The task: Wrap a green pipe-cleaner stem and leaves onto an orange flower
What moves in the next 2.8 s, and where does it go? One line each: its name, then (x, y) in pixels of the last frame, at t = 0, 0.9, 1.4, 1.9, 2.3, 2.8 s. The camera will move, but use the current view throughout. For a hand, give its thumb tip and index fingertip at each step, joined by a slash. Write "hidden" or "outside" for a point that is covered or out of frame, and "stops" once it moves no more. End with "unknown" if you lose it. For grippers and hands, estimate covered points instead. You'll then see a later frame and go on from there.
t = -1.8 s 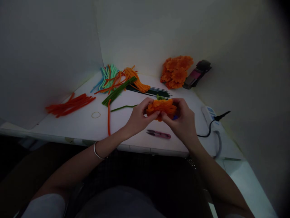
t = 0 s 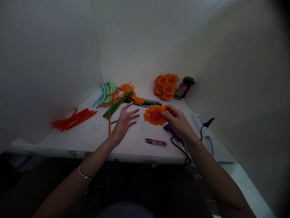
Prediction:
orange pipe-cleaner flower with green stem: (155, 114) (153, 109) (132, 84) (105, 53) (119, 59) (172, 96)
left hand: (128, 110)/(133, 104) (142, 112)/(147, 105) unknown
right hand: (161, 112)/(159, 109) (162, 109)/(157, 103) (175, 112)/(169, 118) (207, 105)/(207, 101) (187, 103)/(185, 100) (190, 110)/(170, 95)

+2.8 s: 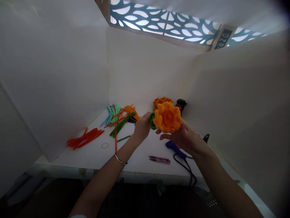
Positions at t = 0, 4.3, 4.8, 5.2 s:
orange pipe-cleaner flower with green stem: (167, 117) (168, 96) stops
left hand: (154, 120)/(156, 117) (146, 177)/(147, 161) (141, 176)/(140, 156) (138, 170)/(135, 149)

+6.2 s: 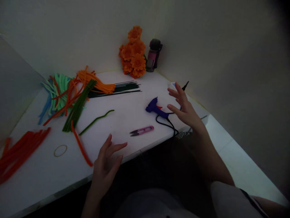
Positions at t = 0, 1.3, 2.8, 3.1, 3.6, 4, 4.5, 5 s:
red-orange pipe cleaner: (80, 144) (80, 144) (80, 144) (80, 144) (80, 144) (80, 144) (88, 135) (46, 139)
left hand: (120, 157)/(109, 137) (94, 166)/(89, 154) (117, 186)/(118, 165) (133, 176)/(131, 160) (133, 160)/(135, 149) (78, 144)/(72, 145) (76, 159)/(78, 160) (29, 158)/(36, 149)
right hand: (168, 107)/(176, 83) (160, 115)/(159, 111) (123, 172)/(118, 165) (123, 161)/(122, 158) (128, 151)/(126, 150) (134, 123)/(135, 120) (126, 131)/(126, 127) (139, 133)/(142, 130)

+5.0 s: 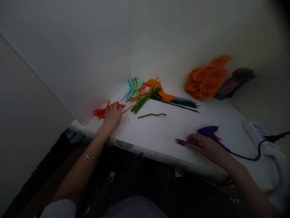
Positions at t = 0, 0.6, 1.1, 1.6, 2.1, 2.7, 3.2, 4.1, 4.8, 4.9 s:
bundle of red-orange pipe cleaners: (105, 111) (115, 108) (161, 131) (165, 132) (162, 130) stops
long red-orange pipe cleaner: hidden hidden hidden hidden (170, 125) (149, 117) (151, 121) (145, 123) (161, 135) (161, 129)
pink thread snips: (187, 144) (189, 146) (189, 144) (192, 144) (195, 145) stops
left hand: (121, 113)/(123, 111) (114, 112)/(116, 109) (157, 135)/(159, 134) (162, 131)/(161, 130) (167, 129)/(167, 129) (149, 122)/(148, 118) (150, 125)/(150, 121) (149, 125)/(145, 122) (164, 131)/(157, 127) (164, 130)/(156, 127)
right hand: (186, 143)/(188, 144) (189, 147)/(188, 145) (189, 146)/(187, 141) (176, 135)/(172, 132) (188, 136)/(189, 122) (151, 183)/(146, 175) (137, 191)/(136, 185) (172, 138)/(168, 130) (176, 137)/(173, 135) (178, 134)/(174, 133)

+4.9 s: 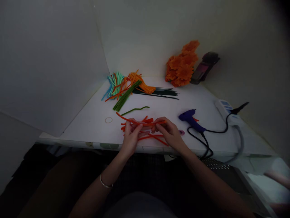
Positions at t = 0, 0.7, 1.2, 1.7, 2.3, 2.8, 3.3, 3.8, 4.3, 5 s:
long red-orange pipe cleaner: (140, 124) (149, 124) (192, 110) (150, 127) (158, 129) (161, 132) (161, 131) (162, 130) (167, 131) (164, 136)
left hand: (143, 124)/(136, 123) (144, 122)/(141, 124) (153, 128)/(154, 128) (139, 120)/(148, 126) (158, 133)/(159, 146) (152, 132)/(162, 137) (155, 133)/(163, 146) (154, 134)/(158, 147) (151, 134)/(160, 141) (153, 137)/(157, 139)
right hand: (157, 125)/(154, 125) (164, 123)/(160, 122) (209, 110)/(209, 108) (167, 120)/(164, 122) (160, 128)/(158, 130) (162, 125)/(162, 129) (162, 124)/(161, 128) (158, 136)/(157, 134) (163, 136)/(163, 134) (162, 140)/(161, 138)

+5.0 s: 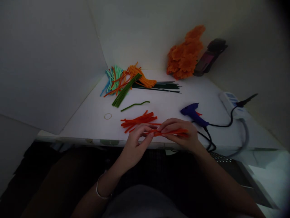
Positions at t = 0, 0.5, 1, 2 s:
left hand: (154, 133)/(157, 135) (152, 131)/(154, 133) (152, 132)/(154, 134) (149, 133)/(145, 130)
right hand: (163, 136)/(162, 134) (162, 136)/(160, 134) (158, 134)/(160, 131) (155, 136)/(157, 134)

